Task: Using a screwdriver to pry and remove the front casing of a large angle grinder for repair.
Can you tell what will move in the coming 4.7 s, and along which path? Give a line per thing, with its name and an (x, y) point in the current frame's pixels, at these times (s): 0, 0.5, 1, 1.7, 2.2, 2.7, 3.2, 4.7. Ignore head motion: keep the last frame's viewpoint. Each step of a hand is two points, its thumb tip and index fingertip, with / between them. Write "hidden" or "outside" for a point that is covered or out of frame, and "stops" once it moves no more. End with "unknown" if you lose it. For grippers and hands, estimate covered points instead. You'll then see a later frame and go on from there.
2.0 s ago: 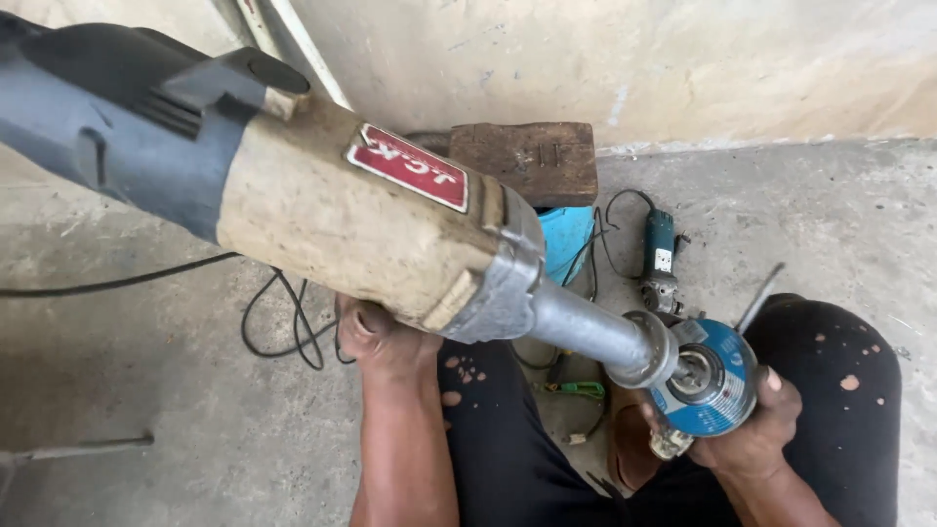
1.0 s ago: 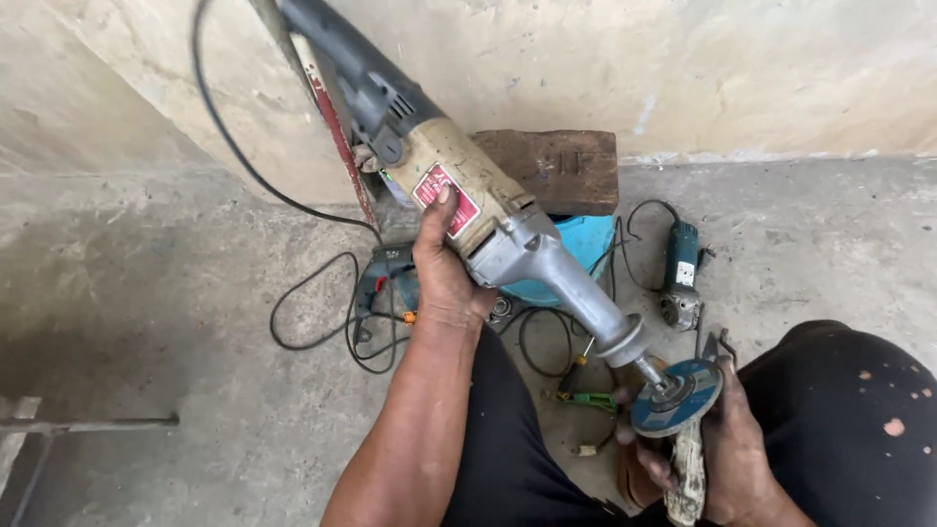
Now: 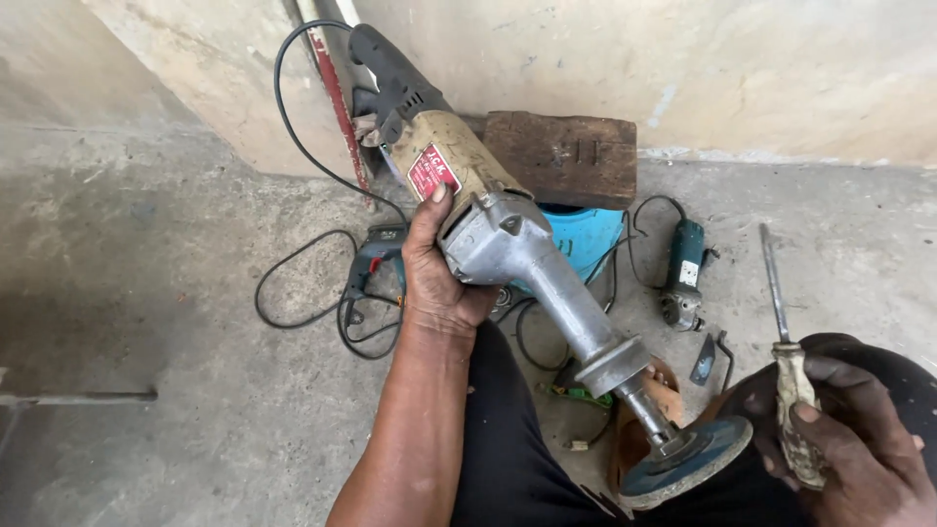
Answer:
screwdriver with worn cream handle: (788, 359) (677, 345) (660, 330) (659, 327) (656, 324) (654, 324) (652, 323) (650, 341)
left hand: (446, 191)/(471, 179) (470, 199)/(487, 187) (466, 199)/(485, 186) (467, 199)/(484, 191) (466, 199)/(484, 189) (469, 199)/(489, 189) (471, 201)/(476, 184) (462, 204)/(474, 193)
right hand: (795, 407)/(795, 371) (715, 391)/(707, 346) (701, 366)/(693, 331) (695, 367)/(688, 330) (692, 360)/(684, 326) (690, 361)/(680, 325) (680, 365)/(674, 327) (683, 384)/(685, 341)

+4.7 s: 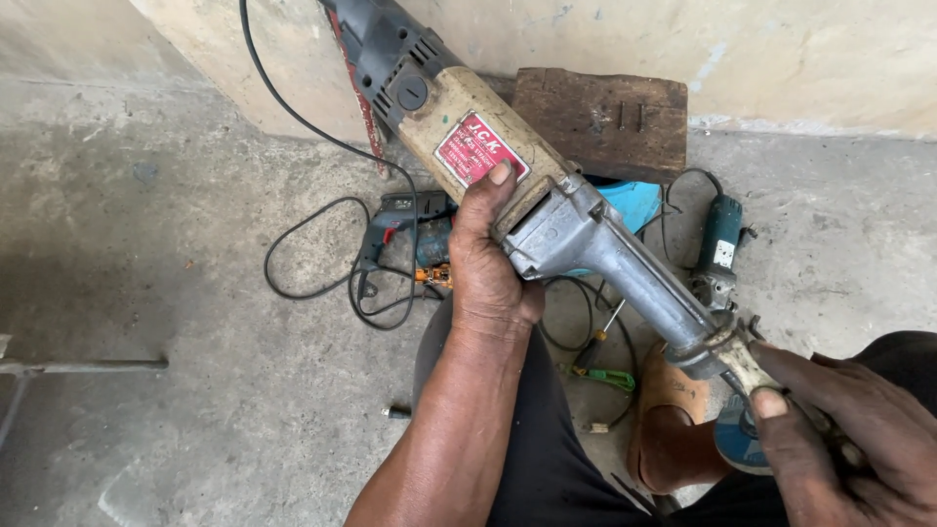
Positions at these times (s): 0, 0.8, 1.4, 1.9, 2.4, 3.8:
large beige and silver grinder with blue disc: (527, 199) (530, 194) (528, 196) (532, 198) (532, 199) (520, 181)
screwdriver with worn cream handle: (723, 341) (717, 323) (738, 307) (739, 318) (739, 316) (719, 260)
right hand: (764, 394)/(768, 344) (753, 363)/(747, 322) (779, 346)/(763, 303) (783, 363)/(766, 314) (783, 362)/(772, 312) (738, 304)/(747, 248)

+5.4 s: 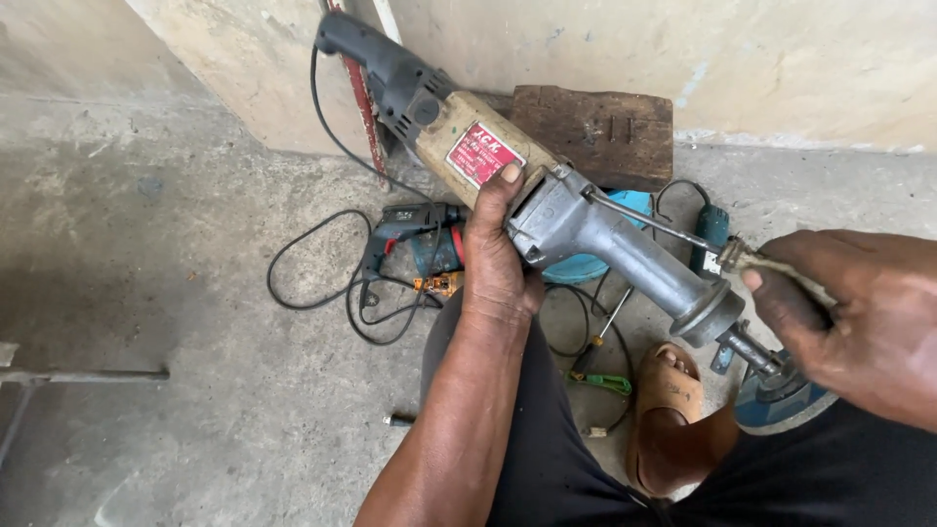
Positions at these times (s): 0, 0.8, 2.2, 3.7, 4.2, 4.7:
screwdriver with worn cream handle: (728, 255) (720, 250) (727, 251) (718, 257) (710, 257) (716, 234)
right hand: (750, 283)/(760, 271) (728, 286)/(745, 245) (739, 270)/(755, 263) (730, 273)/(742, 270) (730, 283)/(734, 253) (720, 254)/(750, 231)

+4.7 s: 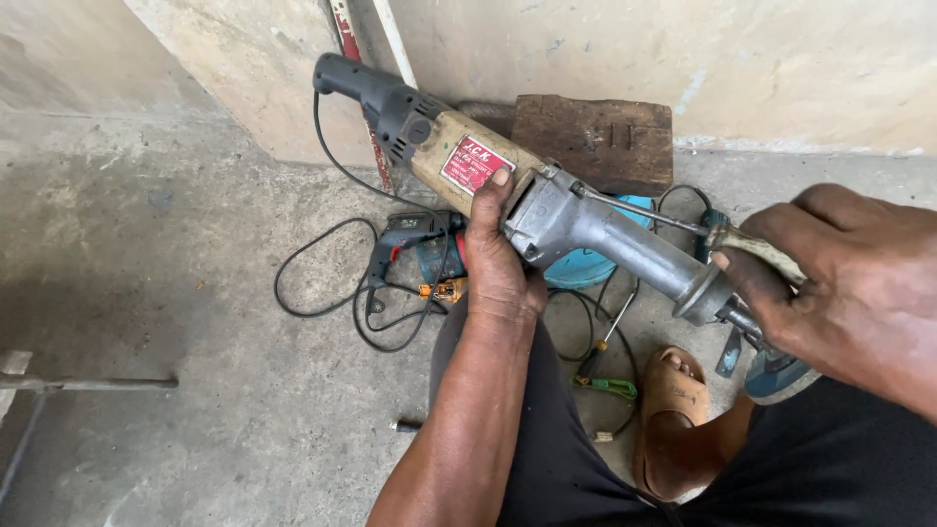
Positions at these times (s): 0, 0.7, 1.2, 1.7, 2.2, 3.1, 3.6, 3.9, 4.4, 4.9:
large beige and silver grinder with blue disc: (521, 192) (513, 192) (510, 194) (516, 191) (519, 193) (511, 191) (514, 194) (516, 193) (533, 202) (532, 208)
screwdriver with worn cream handle: (714, 236) (713, 237) (701, 238) (703, 244) (709, 236) (709, 222) (712, 222) (706, 221) (738, 203) (687, 380)
right hand: (718, 255)/(747, 233) (738, 249)/(756, 274) (702, 260)/(748, 247) (720, 272)/(709, 238) (729, 262)/(756, 236) (723, 242)/(758, 229) (731, 239)/(762, 222) (712, 250)/(746, 199) (767, 248)/(738, 202) (718, 459)/(716, 400)

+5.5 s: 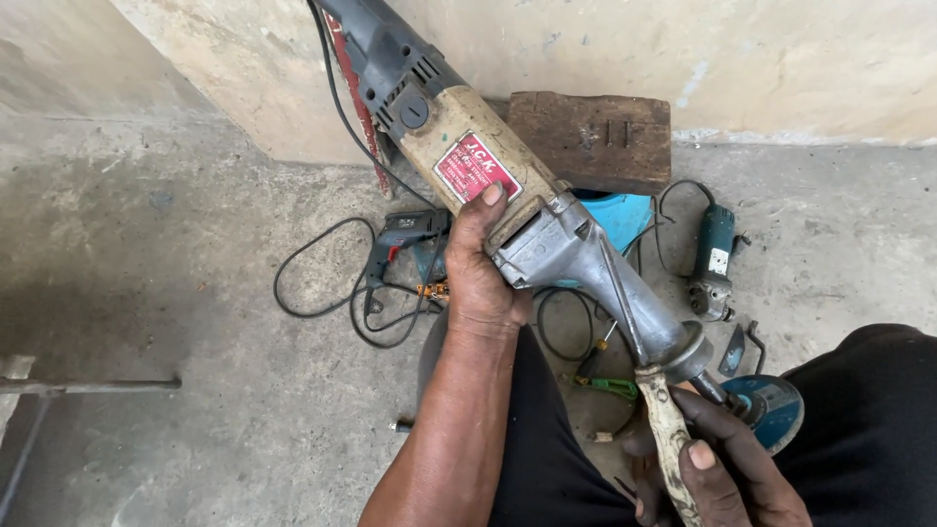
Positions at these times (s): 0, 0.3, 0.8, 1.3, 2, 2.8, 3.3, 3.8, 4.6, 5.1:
large beige and silver grinder with blue disc: (518, 214) (516, 214) (513, 213) (519, 212) (511, 206) (508, 202) (508, 201) (511, 203) (520, 207) (547, 213)
screwdriver with worn cream handle: (650, 378) (645, 380) (640, 375) (669, 368) (701, 318) (713, 273) (708, 274) (712, 289) (714, 221) (635, 175)
left hand: (496, 194)/(506, 174) (491, 195)/(505, 175) (489, 193)/(502, 176) (497, 195)/(503, 171) (493, 189)/(502, 165) (488, 185)/(491, 168) (489, 185)/(495, 170) (489, 185)/(501, 172) (499, 188)/(498, 170) (535, 192)/(503, 172)
right hand: (692, 440)/(676, 391) (691, 445)/(665, 393) (686, 441)/(663, 389) (717, 434)/(697, 381) (741, 352)/(752, 313) (712, 297)/(757, 257) (742, 288)/(747, 286) (737, 295)/(728, 327) (684, 272)/(713, 264) (615, 225)/(625, 237)

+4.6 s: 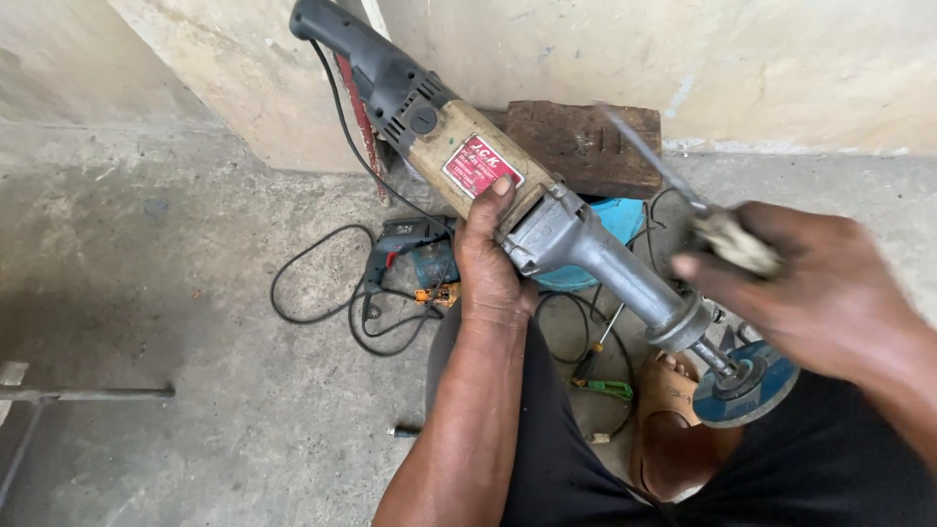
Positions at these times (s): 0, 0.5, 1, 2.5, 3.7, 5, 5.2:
large beige and silver grinder with blue disc: (526, 205) (551, 211) (554, 209) (522, 209) stops
screwdriver with worn cream handle: (707, 217) (633, 174) (613, 185) (795, 321) (708, 270) stops
left hand: (506, 186)/(503, 171) (541, 189)/(508, 173) (547, 176)/(509, 175) (504, 183)/(510, 182) (508, 183)/(517, 185) stops
right hand: (680, 264)/(707, 258) (615, 222)/(624, 233) (617, 224)/(630, 232) (826, 387)/(853, 334) (776, 302)/(763, 272) (771, 302)/(763, 272) (768, 300)/(761, 269)

